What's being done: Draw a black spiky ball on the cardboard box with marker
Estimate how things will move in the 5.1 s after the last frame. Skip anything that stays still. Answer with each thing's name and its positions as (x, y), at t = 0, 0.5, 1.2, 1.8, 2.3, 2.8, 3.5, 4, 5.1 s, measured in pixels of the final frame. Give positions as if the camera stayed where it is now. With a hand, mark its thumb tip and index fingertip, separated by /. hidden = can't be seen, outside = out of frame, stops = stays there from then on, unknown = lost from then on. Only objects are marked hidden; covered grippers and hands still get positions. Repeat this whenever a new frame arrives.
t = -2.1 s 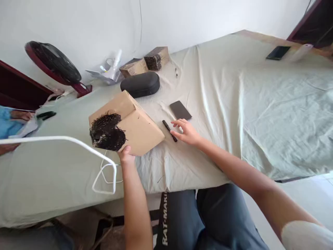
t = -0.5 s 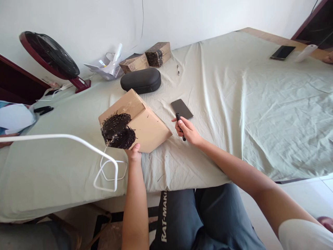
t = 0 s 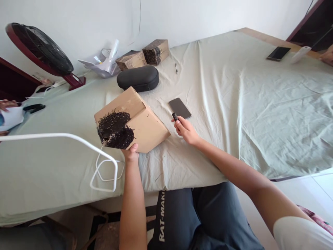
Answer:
cardboard box with black spiky drawing: (131, 121) (131, 120) (132, 121) (143, 122) hidden hidden (138, 120) stops
black marker pen: (177, 122) (185, 129) (195, 133) (175, 81) (149, 98) (150, 93) (182, 128) (173, 139) (164, 136)
black marker cap: (175, 117) (175, 127) (177, 129) (169, 131) (169, 131) (169, 131) (176, 127) (161, 150) (152, 142)
left hand: (135, 142)/(129, 132) (135, 143)/(129, 132) (139, 142)/(124, 129) (148, 144)/(125, 127) unknown
right hand: (175, 120)/(172, 124) (173, 132)/(175, 121) (190, 134)/(182, 135) (154, 92)/(154, 94) (137, 113)/(138, 115) (139, 92)/(134, 83) (177, 129)/(178, 127) (167, 148)/(165, 142) (173, 141)/(167, 144)

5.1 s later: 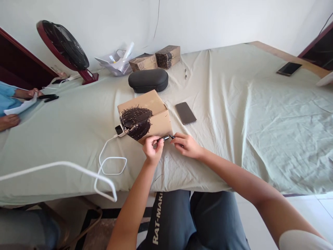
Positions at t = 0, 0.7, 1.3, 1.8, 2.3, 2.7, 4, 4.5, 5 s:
cardboard box with black spiky drawing: (145, 117) (145, 117) (145, 117) (145, 117) (149, 115) (148, 116) (157, 115) (152, 116) (149, 116)
black marker pen: (169, 138) (175, 139) (179, 140) (191, 134) (188, 139) stops
black marker cap: (156, 142) (165, 139) (171, 139) (180, 135) (180, 142) stops
black smartphone: (186, 113) (186, 113) (186, 113) (186, 113) (184, 110) (186, 97) (136, 198) (163, 157) (215, 139)
left hand: (161, 139)/(157, 138) (159, 139)/(161, 136) (170, 142)/(173, 131) (132, 144)/(114, 136) (155, 135)/(141, 124) (155, 134)/(137, 123) (166, 171)/(143, 172) unknown
right hand: (176, 144)/(170, 145) (177, 143)/(171, 147) (174, 143)/(176, 141) (175, 137)/(184, 140) (181, 120)/(189, 110) (186, 96)/(181, 97) (152, 186)/(135, 161) (184, 135)/(151, 144) (216, 135)/(217, 132)

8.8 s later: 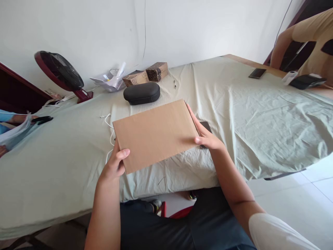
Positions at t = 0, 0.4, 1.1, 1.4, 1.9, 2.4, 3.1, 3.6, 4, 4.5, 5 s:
cardboard box with black spiky drawing: (156, 135) (150, 135) (164, 136) (157, 145) (149, 140) (150, 131) (139, 134) (141, 140) (141, 139) (141, 139) (144, 138)
black marker pen: (180, 141) (180, 141) (180, 141) (180, 141) (180, 141) (180, 141) (180, 141) (180, 141) (169, 141) (181, 143) (98, 148)
left hand: (129, 146)/(131, 128) (127, 150)/(115, 124) (147, 163)/(132, 127) (145, 161)/(143, 130) (113, 141)/(130, 131) (133, 157)/(129, 138) (121, 151)/(96, 120) (127, 148)/(104, 121) (127, 147)/(107, 120) (127, 147)/(110, 119) (129, 143)/(113, 121)
right hand: (193, 139)/(185, 104) (186, 141)/(178, 112) (183, 160)/(188, 105) (175, 172)/(174, 118) (179, 171)/(187, 109) (181, 125)/(173, 117) (162, 149)/(165, 124) (180, 146)/(168, 137) (173, 137)/(170, 135) (189, 142)/(181, 131) (130, 111)/(141, 117)

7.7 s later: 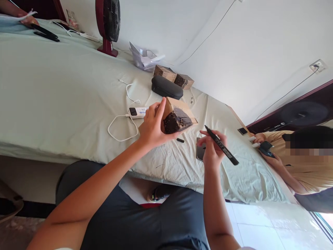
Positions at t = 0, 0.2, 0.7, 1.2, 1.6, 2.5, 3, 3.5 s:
cardboard box with black spiky drawing: (177, 117) (176, 122) (179, 120) (179, 120) (179, 120) (179, 120) (172, 121) (173, 109)
black marker pen: (221, 145) (198, 147) (199, 159) (218, 162) (209, 158) (189, 144) stops
black marker cap: (180, 140) (180, 140) (192, 145) (183, 135) (186, 142) (176, 144) (179, 146) (179, 146)
left hand: (179, 132)/(165, 97) (171, 130)/(158, 99) (178, 144)/(180, 136) (184, 134)/(182, 133) (187, 141)/(184, 145) (168, 127)/(167, 117) (166, 130)/(152, 100) (157, 123)/(154, 109)
right hand: (208, 136)/(211, 134) (190, 144)/(193, 138) (191, 148)/(197, 146) (208, 154)/(201, 149) (198, 153)/(192, 150) (187, 152)/(186, 143) (181, 150)/(179, 144) (188, 130)/(186, 116)

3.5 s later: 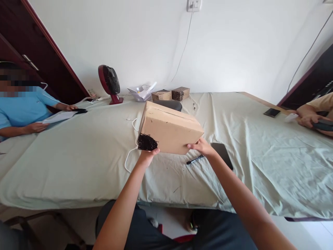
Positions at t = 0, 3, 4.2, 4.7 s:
cardboard box with black spiky drawing: (170, 128) (177, 148) (174, 137) (170, 135)
left hand: (159, 147)/(155, 134) (166, 171)/(156, 138) (154, 146)/(148, 132) (157, 152)/(149, 129)
right hand: (186, 145)/(183, 130) (203, 140)/(190, 132) unknown

